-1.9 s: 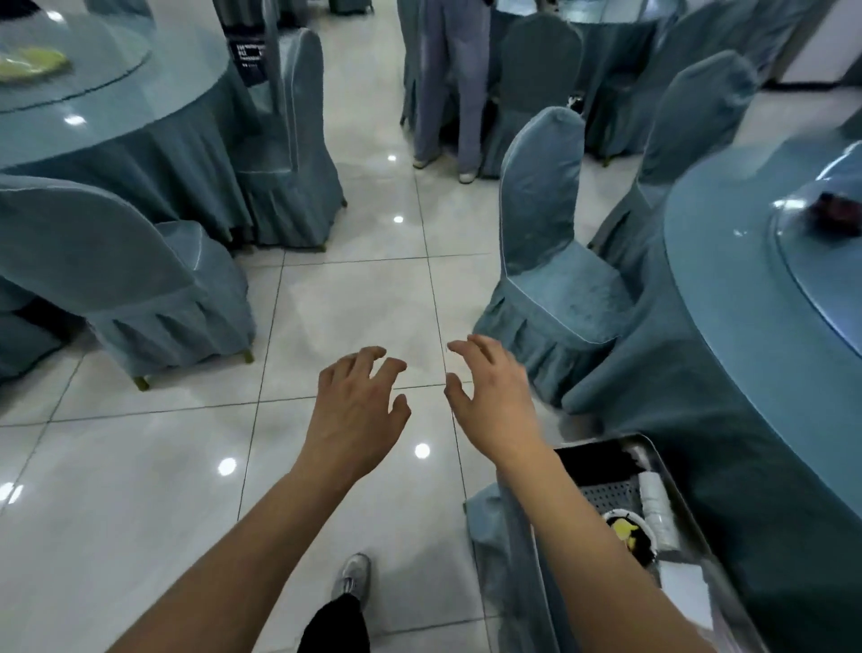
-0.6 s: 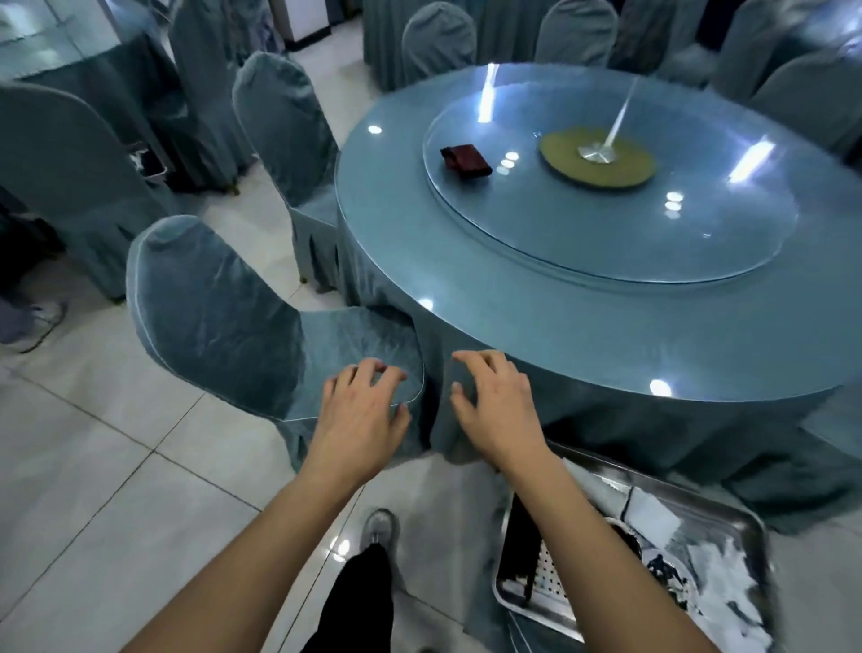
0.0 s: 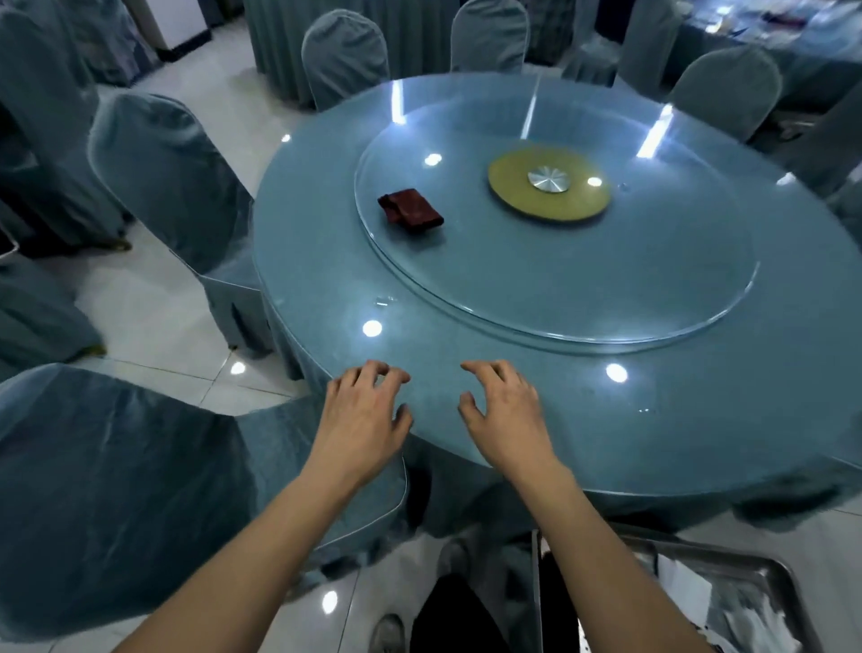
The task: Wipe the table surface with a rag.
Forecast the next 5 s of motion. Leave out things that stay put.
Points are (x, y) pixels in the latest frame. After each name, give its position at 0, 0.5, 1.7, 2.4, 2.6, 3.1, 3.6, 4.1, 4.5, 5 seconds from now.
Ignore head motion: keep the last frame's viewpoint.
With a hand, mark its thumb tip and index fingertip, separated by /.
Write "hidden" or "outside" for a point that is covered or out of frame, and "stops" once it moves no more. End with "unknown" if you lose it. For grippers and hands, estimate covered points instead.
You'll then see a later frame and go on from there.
dark red rag: (411, 210) (411, 210) (440, 234) (493, 304) (526, 287) (446, 312) (451, 354) (441, 431) (491, 380) (569, 298)
left hand: (403, 407)/(402, 381) (419, 292)/(416, 278) (434, 293)/(426, 266) (428, 304)/(426, 266) (426, 303)/(425, 265) (413, 312)/(425, 276) (398, 344)/(411, 319) (399, 382)/(416, 360) (432, 369)/(443, 362) (502, 325)/(498, 322)
right hand: (468, 396)/(467, 368) (449, 241)/(446, 226) (438, 240)/(439, 225) (505, 298)/(501, 290) (533, 283)/(533, 277) (451, 316)/(445, 304) (457, 362)/(453, 340) (455, 443)/(450, 414) (506, 392)/(507, 367) (587, 307)/(585, 284)

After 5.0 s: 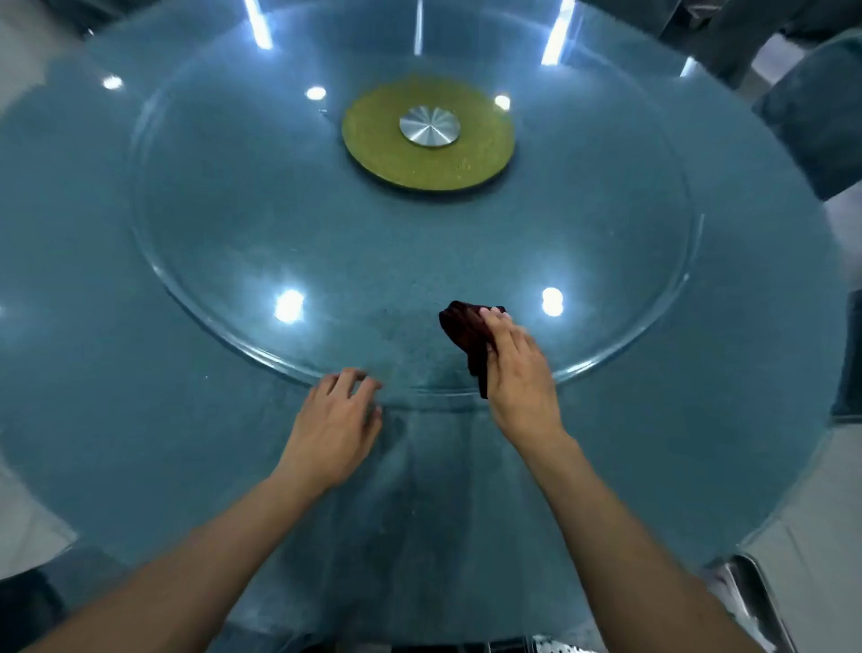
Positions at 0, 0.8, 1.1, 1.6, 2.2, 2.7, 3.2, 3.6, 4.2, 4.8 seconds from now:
dark red rag: (470, 337) (494, 270) (351, 281) (281, 280) (315, 257) (393, 185) (397, 189) (284, 333) (386, 221) (415, 183)
left hand: (373, 409)/(372, 394) (316, 314)/(299, 292) (268, 299)/(270, 280) (247, 291)/(236, 270) (201, 260)/(192, 251) (271, 322)/(265, 301) (236, 294)/(221, 273) (212, 297)/(202, 280) (302, 319)/(295, 296) (262, 300)/(259, 280)
right hand: (497, 352)/(489, 314) (480, 275)/(498, 247) (352, 295)/(342, 264) (277, 296)/(261, 266) (315, 272)/(302, 236) (382, 192)/(392, 166) (396, 198)/(404, 171) (289, 350)/(270, 315) (384, 230)/(383, 203) (416, 194)/(420, 170)

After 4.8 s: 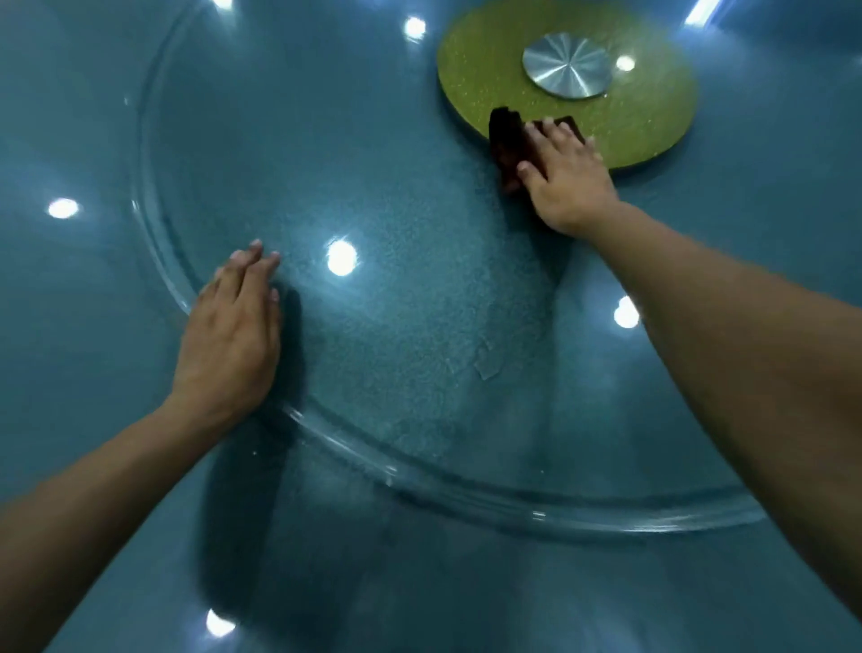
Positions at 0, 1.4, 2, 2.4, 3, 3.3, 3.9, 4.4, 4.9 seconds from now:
dark red rag: (528, 148) (452, 214) (340, 394) (538, 178) (560, 150) (439, 228) (534, 183) (579, 149) (387, 284)
glass turntable with yellow center: (566, 92) (567, 84) (563, 88) (562, 87) (562, 77) (558, 74) (563, 72) (564, 69) (560, 76)
left hand: (267, 295)/(270, 262) (258, 276)/(251, 241) (269, 283)/(272, 254) (262, 297)/(259, 259) (313, 355)/(298, 304) (280, 324)/(273, 278) (335, 336)/(328, 285) (295, 303)/(297, 262) (258, 283)/(251, 244)
right hand: (528, 166)/(540, 129) (460, 233)/(454, 187) (349, 423)/(325, 363) (532, 192)/(546, 152) (558, 164)/(571, 127) (446, 248)/(441, 199) (546, 203)/(536, 162) (579, 167)/(582, 135) (399, 312)/(384, 260)

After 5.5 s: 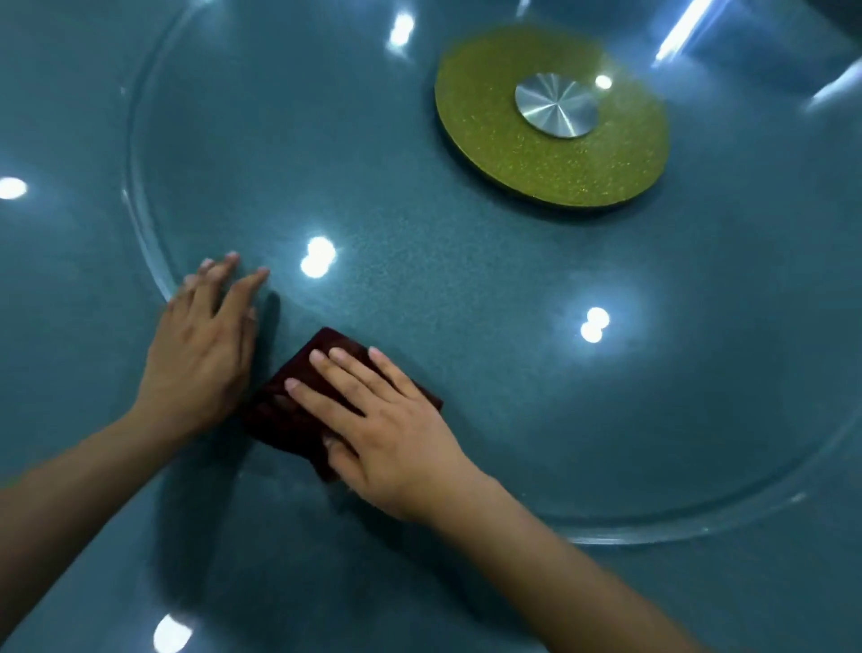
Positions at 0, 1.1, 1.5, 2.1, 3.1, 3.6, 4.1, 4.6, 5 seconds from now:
dark red rag: (323, 401) (566, 212) (376, 326) (349, 425) (373, 121) (486, 303) (425, 422) (433, 349) (680, 320)
glass turntable with yellow center: (552, 127) (551, 136) (554, 136) (566, 133) (522, 114) (535, 118) (565, 146) (586, 144) (590, 141)
left hand: (248, 311)/(251, 275) (283, 328)/(276, 280) (257, 284)/(247, 239) (287, 313)/(292, 277) (275, 291)/(273, 256) (230, 263)/(223, 234) (332, 330)/(328, 290) (384, 372)/(374, 325) (330, 329)/(324, 284)
right hand: (333, 437)/(303, 378) (538, 219)/(562, 186) (376, 356)/(362, 298) (341, 465)/(325, 398) (358, 125)/(372, 103) (465, 320)/(475, 272) (404, 441)/(421, 381) (417, 377)/(424, 321) (656, 319)/(687, 289)

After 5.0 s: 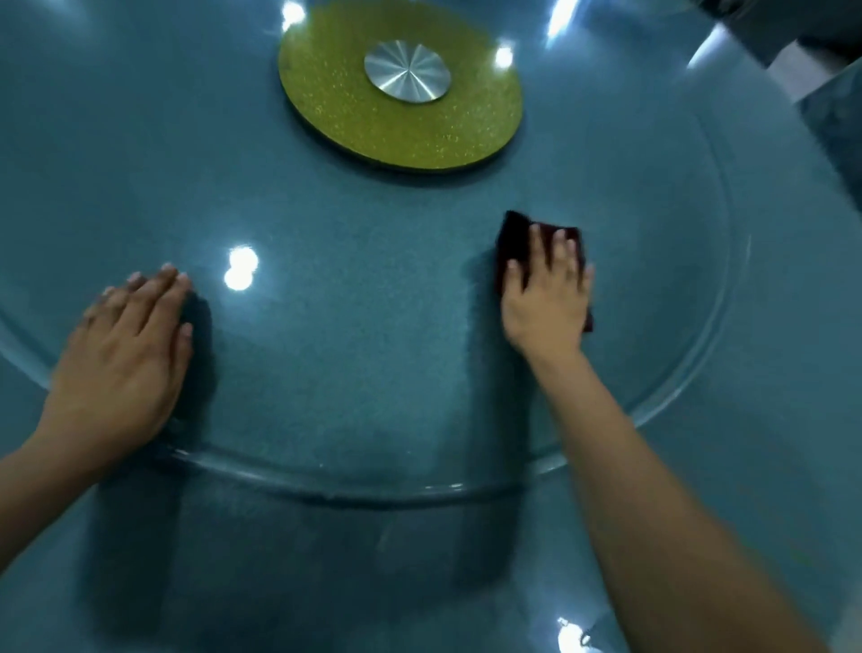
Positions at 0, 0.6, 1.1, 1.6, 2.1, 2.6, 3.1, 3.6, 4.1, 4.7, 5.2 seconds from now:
dark red rag: (541, 263) (589, 355) (633, 276) (570, 192) (261, 199) (481, 190) (75, 352) (264, 487) (356, 572) outside outside
glass turntable with yellow center: (403, 94) (400, 97) (401, 97) (401, 99) (404, 101) (419, 99) (402, 200) stops
left hand: (180, 324)/(171, 279) (267, 320)/(247, 272) (277, 307)/(259, 265) (275, 306)/(258, 261) (271, 309)/(256, 270) (148, 397)/(156, 344) (21, 583)/(37, 513) outside outside outside outside
right hand: (519, 265)/(545, 234) (561, 351)/(601, 319) (611, 272)/(639, 251) (548, 189)/(570, 161) (252, 228)/(237, 184) (452, 185)/(481, 160) (47, 396)/(46, 328) (268, 522)/(259, 451) (303, 558)/(377, 509) outside outside

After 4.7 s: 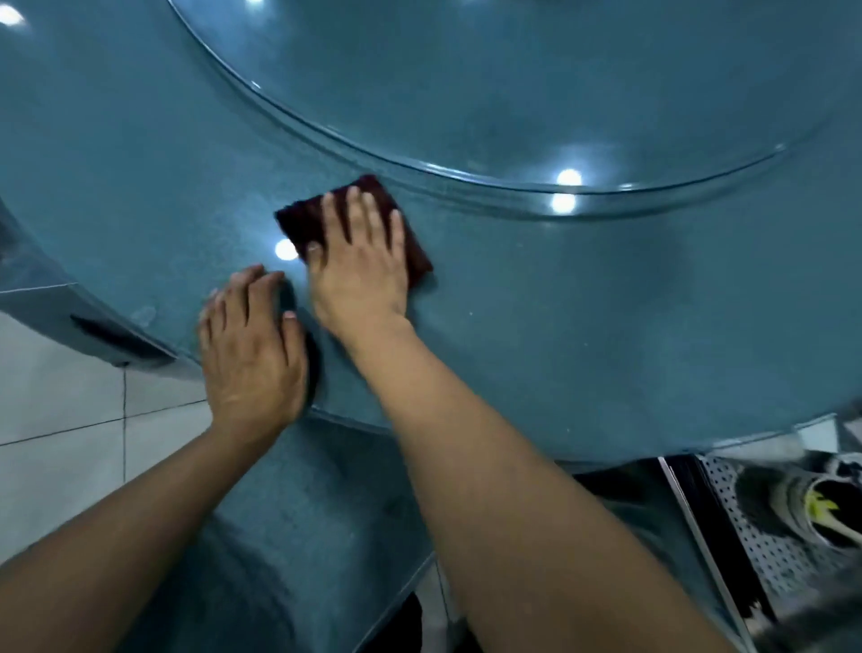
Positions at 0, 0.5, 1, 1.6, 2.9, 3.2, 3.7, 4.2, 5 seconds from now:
dark red rag: (347, 232) (712, 331) (542, 383) (485, 370) (252, 286) (561, 300) (278, 186) (135, 188) (84, 54)
left hand: (284, 314)/(274, 281) (284, 317)/(269, 286) (279, 313)/(269, 287) (278, 313)/(262, 284) (103, 170)/(118, 152) (107, 173)/(120, 154) (99, 171)/(121, 156) (36, 141)/(86, 125) outside/(10, 39)
right hand: (321, 244)/(342, 196) (683, 324)/(719, 287) (511, 399)/(537, 345) (453, 403)/(453, 340) (221, 301)/(254, 241) (527, 269)/(590, 272) (236, 198)/(266, 151) (92, 193)/(137, 150) (44, 56)/(79, 21)

